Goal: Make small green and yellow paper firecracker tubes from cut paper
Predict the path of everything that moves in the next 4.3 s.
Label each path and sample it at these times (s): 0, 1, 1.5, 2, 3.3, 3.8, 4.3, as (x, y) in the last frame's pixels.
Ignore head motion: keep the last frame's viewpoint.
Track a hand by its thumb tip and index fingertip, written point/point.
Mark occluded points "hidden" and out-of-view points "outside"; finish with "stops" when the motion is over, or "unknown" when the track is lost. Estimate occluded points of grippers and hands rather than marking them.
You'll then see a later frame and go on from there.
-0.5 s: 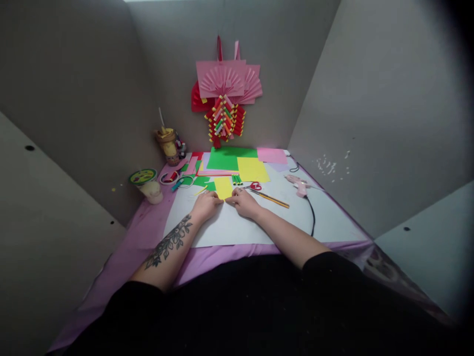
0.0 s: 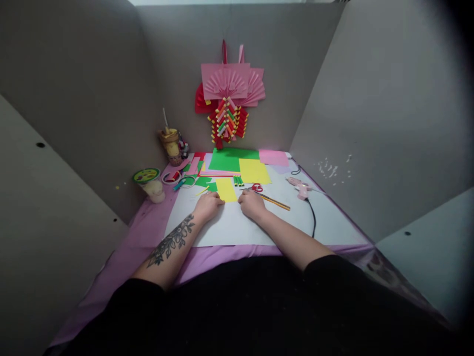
red-handled scissors: (254, 188) (253, 188) (246, 195) stops
right hand: (244, 202)/(239, 203) (259, 194)/(257, 189) (246, 195)/(243, 194) stops

